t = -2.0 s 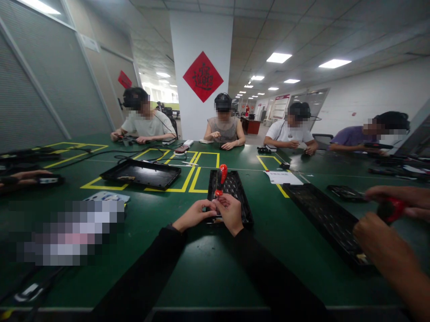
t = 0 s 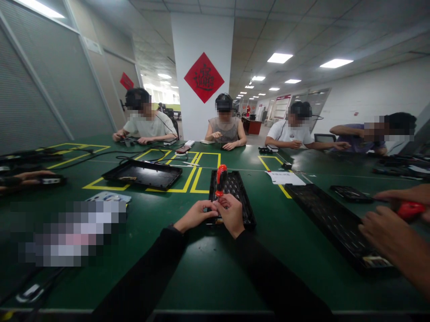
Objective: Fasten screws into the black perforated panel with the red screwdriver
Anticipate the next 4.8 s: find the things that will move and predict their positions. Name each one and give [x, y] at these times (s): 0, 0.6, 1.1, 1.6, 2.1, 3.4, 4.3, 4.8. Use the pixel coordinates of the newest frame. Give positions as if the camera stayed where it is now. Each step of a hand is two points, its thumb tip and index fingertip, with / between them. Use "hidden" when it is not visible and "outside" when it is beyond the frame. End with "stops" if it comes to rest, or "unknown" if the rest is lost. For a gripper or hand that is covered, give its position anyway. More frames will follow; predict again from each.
right hand: [217, 202]/[217, 201] [219, 201]/[218, 200] [218, 200]/[216, 198] [219, 200]/[218, 199] [219, 200]/[216, 199] [217, 201]/[222, 190] [219, 200]/[217, 198] [217, 201]/[217, 200]

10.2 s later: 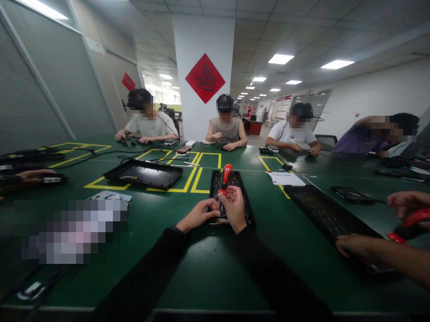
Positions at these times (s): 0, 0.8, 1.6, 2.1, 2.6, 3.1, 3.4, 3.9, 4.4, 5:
right hand: [221, 194]/[228, 188] [222, 195]/[221, 189] [226, 195]/[223, 191] [223, 197]/[221, 195] [223, 196]/[221, 194] [221, 196]/[221, 194] [223, 195]/[221, 195] [221, 196]/[219, 190] [223, 196]/[220, 194] [221, 190]/[226, 181]

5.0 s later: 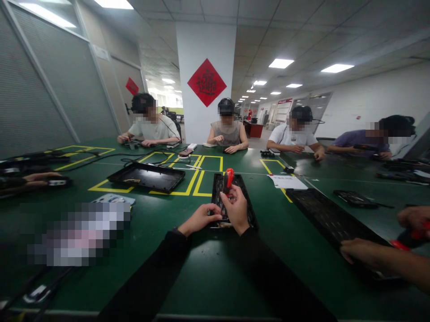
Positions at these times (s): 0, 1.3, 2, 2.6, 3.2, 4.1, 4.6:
right hand: [224, 194]/[228, 185] [223, 198]/[224, 191] [224, 201]/[223, 197] [225, 201]/[224, 193] [226, 200]/[223, 197] stops

